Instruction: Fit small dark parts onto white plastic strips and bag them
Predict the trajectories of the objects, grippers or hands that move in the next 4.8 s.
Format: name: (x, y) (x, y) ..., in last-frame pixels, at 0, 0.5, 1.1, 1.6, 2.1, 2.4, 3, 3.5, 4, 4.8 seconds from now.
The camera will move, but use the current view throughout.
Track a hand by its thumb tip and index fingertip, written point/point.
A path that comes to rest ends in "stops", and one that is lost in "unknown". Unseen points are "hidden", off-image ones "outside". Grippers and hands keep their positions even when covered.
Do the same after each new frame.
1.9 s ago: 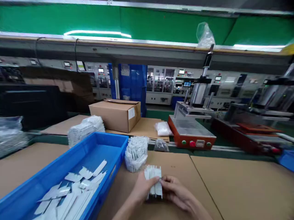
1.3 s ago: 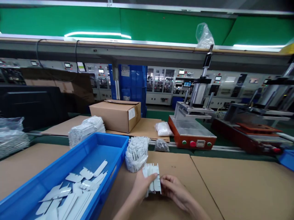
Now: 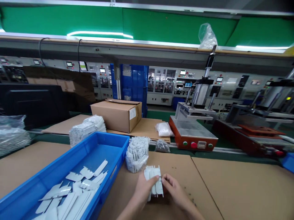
bunch of white plastic strips: (154, 180) (153, 179) (148, 177) (149, 179) (149, 179) (148, 179) (148, 179) (146, 182) stops
left hand: (159, 175)/(157, 173) (158, 175)/(155, 171) (154, 177)/(153, 175) (160, 176)/(156, 175) (160, 178)/(155, 175) (160, 178)/(154, 174) (159, 178)/(154, 173) (151, 166)/(150, 169) stops
right hand: (162, 179)/(164, 185) (162, 179)/(163, 185) (166, 179)/(162, 165) (161, 186)/(156, 169) (160, 188)/(154, 171) (160, 189)/(154, 172) (160, 191)/(153, 172) (180, 165)/(168, 161) (183, 165)/(170, 161) (178, 170)/(175, 165)

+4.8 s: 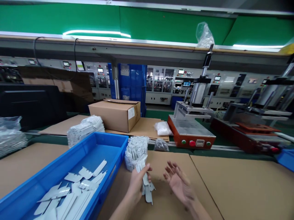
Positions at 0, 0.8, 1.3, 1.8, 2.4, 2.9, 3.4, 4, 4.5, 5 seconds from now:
bunch of white plastic strips: (146, 181) (148, 181) (151, 177) stops
left hand: (149, 164)/(150, 170) (151, 169)/(150, 172) (156, 171)/(152, 169) (157, 173)/(154, 171) (155, 171)/(151, 169) (157, 174)/(154, 174) (152, 178)/(151, 175) (156, 176)/(154, 176) (159, 177)/(154, 176) (155, 172)/(152, 169)
right hand: (176, 168)/(174, 164) (162, 177)/(160, 179) (159, 178)/(159, 179) (158, 179)/(160, 179) (158, 179)/(159, 184) (159, 182)/(161, 187) (171, 173)/(170, 172) (165, 176)/(165, 178) (162, 178)/(160, 176) (159, 180)/(156, 180)

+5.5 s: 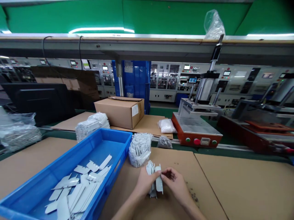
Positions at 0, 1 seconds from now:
right hand: (162, 175)/(164, 174) (163, 178)/(164, 181)

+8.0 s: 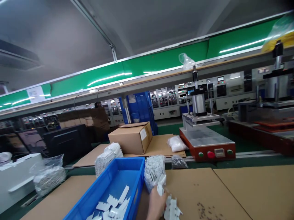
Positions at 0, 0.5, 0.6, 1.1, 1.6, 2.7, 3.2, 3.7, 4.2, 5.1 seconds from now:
bunch of white plastic strips: (161, 187) (162, 190) (163, 190) (168, 193) (173, 198) (175, 200) (175, 200) (174, 198) (177, 202) (172, 198)
left hand: (167, 192)/(166, 191) (169, 194)/(168, 191) (169, 194)/(168, 191) (174, 196)/(173, 194) (185, 196)/(179, 197) (180, 191)/(177, 193) (179, 192)/(177, 194) (176, 189)/(174, 191) (181, 195)/(178, 196) (176, 195)/(174, 194)

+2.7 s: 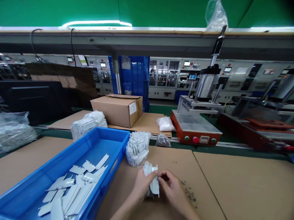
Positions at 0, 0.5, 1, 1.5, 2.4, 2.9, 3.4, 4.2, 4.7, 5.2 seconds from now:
left hand: (159, 171)/(155, 171) (158, 171)/(155, 171) (155, 168)/(152, 168) (159, 173)/(155, 173) (153, 172)/(152, 170) (151, 164)/(151, 166) (160, 174)/(156, 170) (154, 166)/(155, 167) (156, 170)/(152, 171) (157, 170)/(152, 174)
right hand: (160, 177)/(159, 179) (159, 178)/(159, 179) (160, 177)/(159, 181) (160, 182)/(162, 185) (176, 167)/(173, 165) (176, 170)/(172, 169) (162, 177)/(161, 175) (163, 173)/(162, 173) (159, 179)/(158, 180) (158, 178)/(159, 179)

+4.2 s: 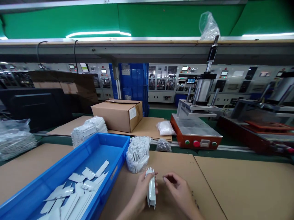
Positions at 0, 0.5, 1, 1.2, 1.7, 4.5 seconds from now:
small dark part: (164, 177) (159, 184) (158, 183) (160, 182) (159, 183) hidden
left hand: (155, 172)/(156, 173) (157, 176)/(153, 178) (158, 176)/(154, 180) (159, 178)/(154, 180) (156, 174)/(153, 176) unknown
right hand: (165, 179)/(164, 180) (160, 186)/(159, 187) (160, 185)/(160, 186) (161, 184)/(162, 183) (159, 185)/(159, 189) unknown

